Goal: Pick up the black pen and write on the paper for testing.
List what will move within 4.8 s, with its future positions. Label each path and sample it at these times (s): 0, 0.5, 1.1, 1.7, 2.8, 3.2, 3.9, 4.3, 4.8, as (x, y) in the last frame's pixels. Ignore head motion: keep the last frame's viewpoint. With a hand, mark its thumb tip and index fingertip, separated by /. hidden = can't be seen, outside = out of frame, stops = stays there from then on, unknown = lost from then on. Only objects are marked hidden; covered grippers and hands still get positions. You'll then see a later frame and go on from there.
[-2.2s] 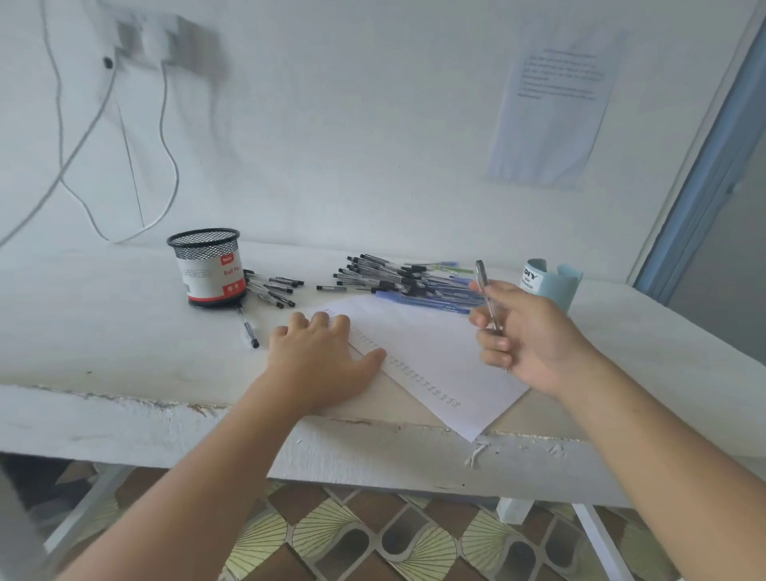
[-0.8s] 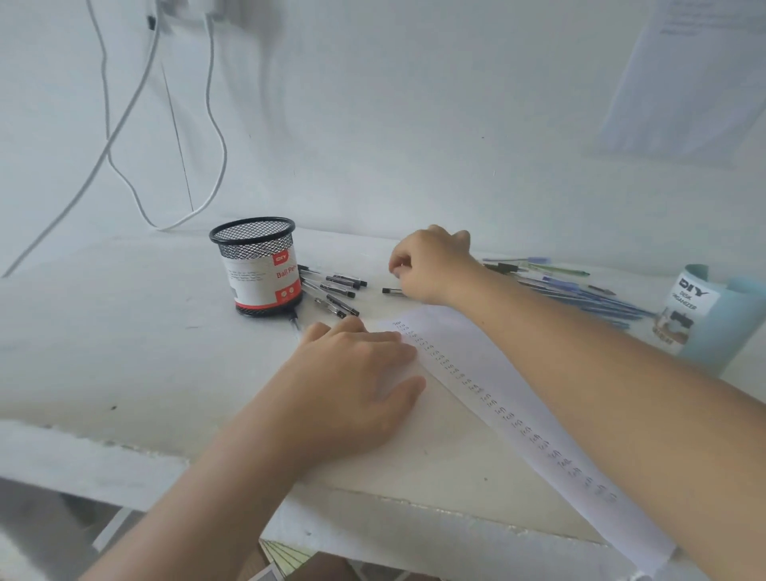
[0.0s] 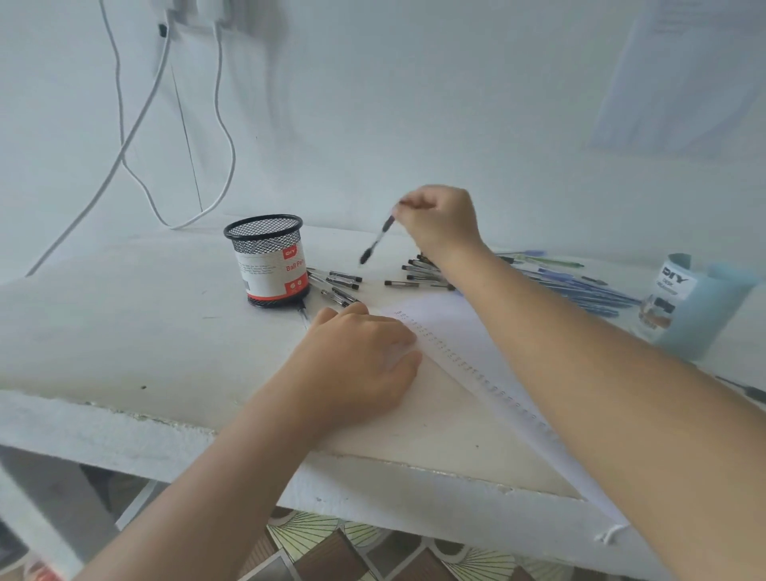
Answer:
black pen with clear barrel: (382, 234) (684, 326) (752, 437) (723, 432) (739, 435) (752, 446) (540, 242) (471, 252) hidden
left hand: (414, 349)/(402, 350) (508, 382)/(426, 343) (504, 389)/(465, 348) (504, 387)/(464, 347) (503, 388)/(465, 347) (506, 388)/(466, 348) (431, 349)/(428, 350) (410, 346)/(424, 343) (403, 346)/(426, 340)
right hand: (400, 211)/(394, 213) (656, 217)/(669, 262) (628, 423)/(617, 424) (593, 444)/(648, 454) (605, 438)/(670, 450) (681, 409)/(688, 397) (522, 232)/(510, 246) (486, 261)/(463, 246) (398, 254)/(395, 262)

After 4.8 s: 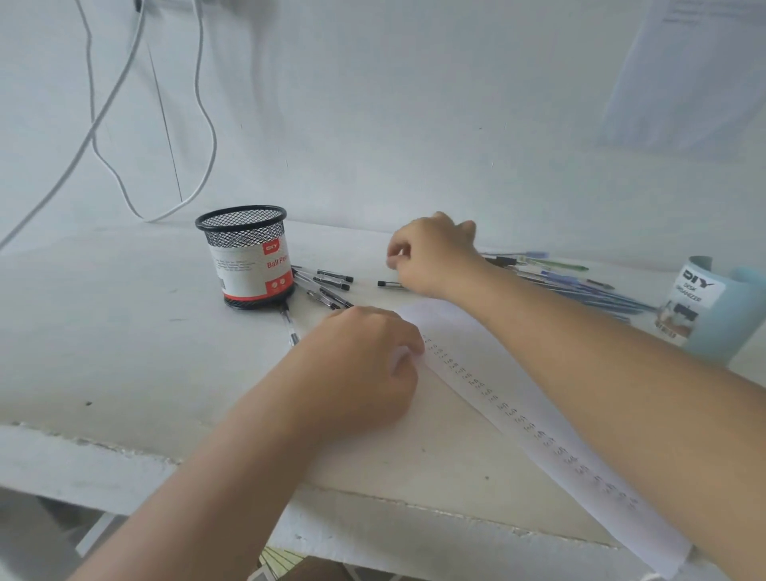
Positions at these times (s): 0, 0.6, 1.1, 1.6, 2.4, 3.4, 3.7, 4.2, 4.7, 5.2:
black pen with clear barrel: (324, 274) (331, 263) (545, 250) outside outside (754, 428) (759, 431) (750, 428) (708, 361) (563, 253)
left hand: (399, 356)/(425, 348) (398, 356)/(425, 348) (419, 363)/(435, 352) (511, 412)/(479, 340) (614, 473)/(552, 425) (614, 474)/(551, 421) (614, 473)/(551, 421) (611, 474)/(549, 421) (449, 376)/(445, 360) (394, 352)/(415, 353)
right hand: (394, 252)/(391, 261) (370, 265)/(361, 269) (554, 176)/(536, 198) (711, 277)/(757, 362) (649, 483)/(695, 490) (610, 476)/(683, 501) (611, 476)/(691, 500) (613, 468)/(705, 497) (687, 347)/(685, 321) (562, 261)/(545, 261)

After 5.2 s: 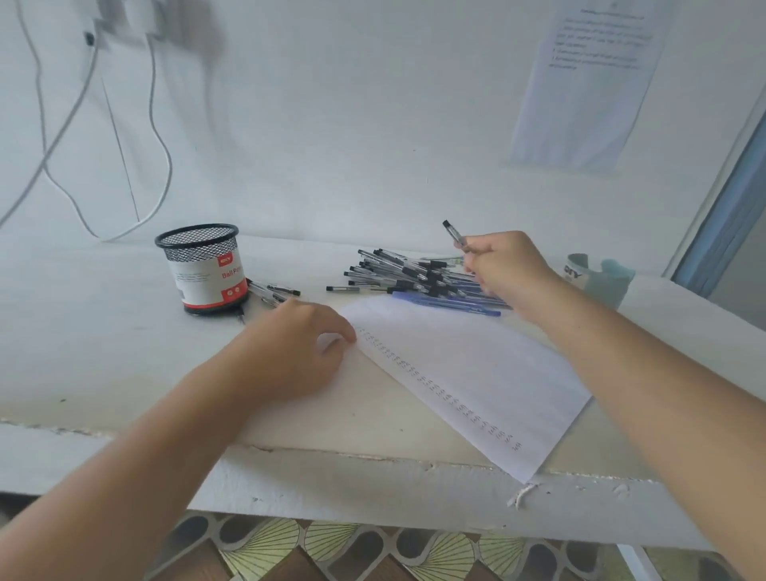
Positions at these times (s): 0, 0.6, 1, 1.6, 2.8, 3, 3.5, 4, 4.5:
black pen with clear barrel: (474, 255) (439, 263) (419, 267) stops
black pen with clear barrel: (274, 287) (274, 287) (281, 289) (403, 238) (526, 313) (546, 365) (600, 397) stops
left hand: (334, 342)/(354, 343) (318, 344)/(352, 337) (312, 344)/(350, 335) (316, 342)/(349, 338) (339, 340)/(358, 336) (340, 340)/(359, 336) (348, 340)/(362, 336) stops
right hand: (472, 261)/(458, 262) (404, 256)/(389, 255) (298, 286)/(293, 286) (410, 195)/(410, 197) (460, 333)/(485, 328) (485, 410)/(511, 401) (511, 427)/(559, 438) (514, 426)/(564, 436) (518, 421)/(566, 429)

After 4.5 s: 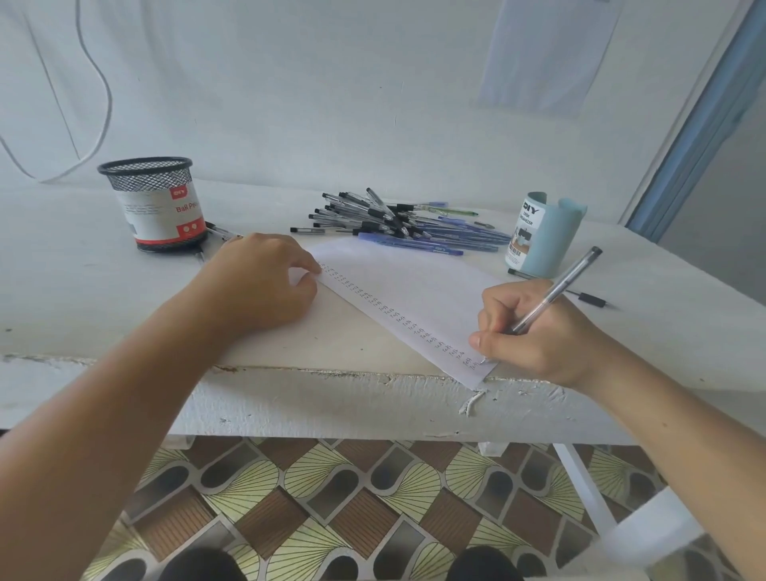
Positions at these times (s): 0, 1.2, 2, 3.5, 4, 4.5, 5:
black pen with clear barrel: (543, 304) (423, 202) hidden hidden hidden hidden hidden
black pen with clear barrel: (221, 231) (221, 231) (221, 231) (415, 155) (336, 159) (332, 200) (332, 202)
left hand: (309, 275)/(323, 274) (298, 276)/(317, 274) (294, 273)/(307, 281) (302, 271)/(317, 272) (260, 241)/(297, 263) (265, 241)/(298, 261) (265, 239)/(302, 258)
right hand: (468, 337)/(509, 338) (438, 216)/(422, 211) (321, 201)/(312, 207) (381, 91)/(395, 115) (313, 189)/(324, 192) (309, 233)/(326, 227) (309, 231)/(328, 227)

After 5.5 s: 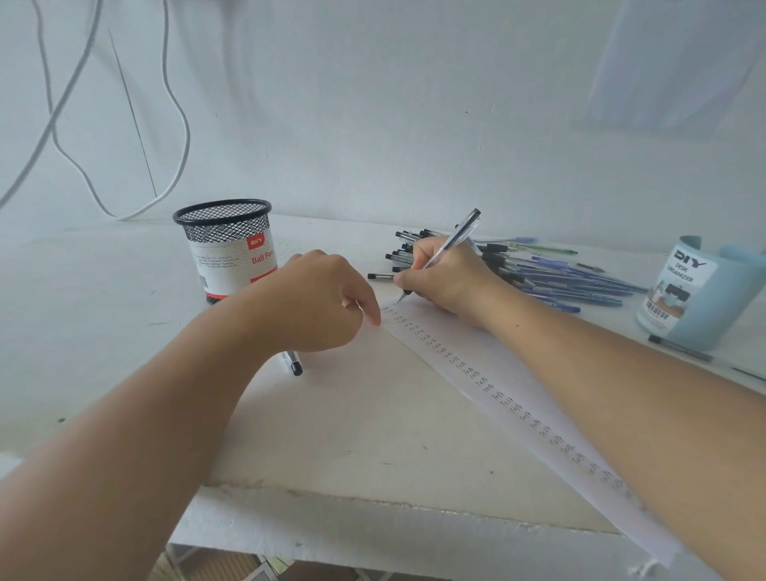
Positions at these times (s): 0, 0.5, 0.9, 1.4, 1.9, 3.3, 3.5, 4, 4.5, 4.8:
black pen with clear barrel: (439, 255) (472, 232) (507, 205) (462, 232) hidden hidden hidden hidden hidden hidden
black pen with clear barrel: hidden hidden hidden hidden hidden (434, 189) (501, 200) (451, 222) (441, 251) (440, 254)
left hand: (351, 300)/(395, 321) (350, 301)/(394, 322) (353, 302)/(384, 327) (353, 301)/(393, 318) (358, 307)/(392, 316) (406, 337)/(393, 349) (396, 337)/(400, 340) (361, 316)/(391, 322) (354, 319)/(395, 322) (350, 321)/(395, 324)
right hand: (398, 280)/(422, 276) (442, 249)/(447, 245) (494, 176)/(485, 198) (479, 241)/(461, 238) (457, 247)/(447, 248) (451, 158)/(453, 152) (503, 131)/(484, 158) (459, 168)/(418, 250) (388, 284)/(411, 281) (399, 285)/(422, 281)

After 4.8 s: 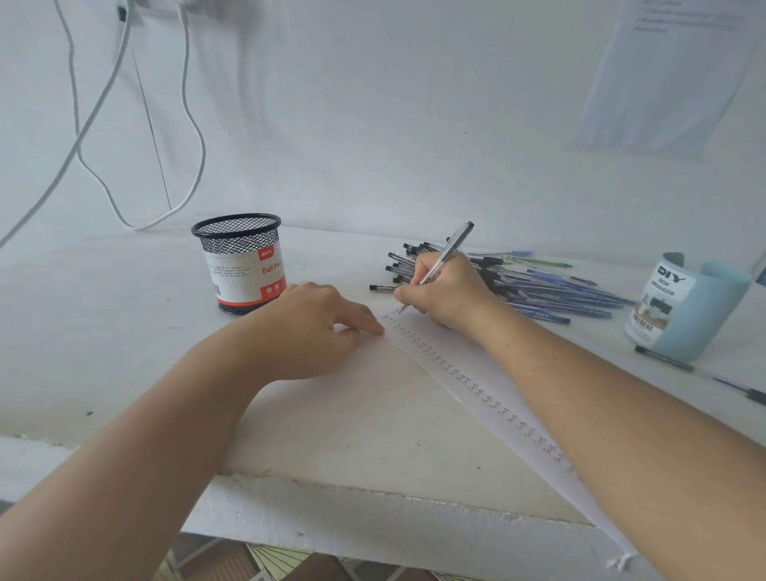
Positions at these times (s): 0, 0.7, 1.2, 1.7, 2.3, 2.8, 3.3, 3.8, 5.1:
black pen with clear barrel: (436, 267) (434, 268) (441, 264) (469, 248) (475, 245) hidden hidden hidden hidden
black pen with clear barrel: (296, 361) (296, 361) (296, 361) (296, 361) (296, 361) (296, 361) (296, 361) (293, 343) (463, 244)
left hand: (352, 328)/(394, 331) (353, 324)/(397, 328) (355, 319)/(396, 325) (354, 316)/(393, 327) (352, 316)/(395, 324) (352, 317)/(394, 323) (310, 311)/(346, 306) (240, 339)/(261, 330) (361, 315)/(388, 314)
right hand: (399, 295)/(420, 292) (402, 295)/(422, 292) (406, 287)/(427, 287) (460, 212)/(443, 221) (486, 248)/(459, 247) (468, 266)/(451, 267) (437, 262)/(425, 266) (320, 333)/(274, 344) (429, 201)/(459, 233)

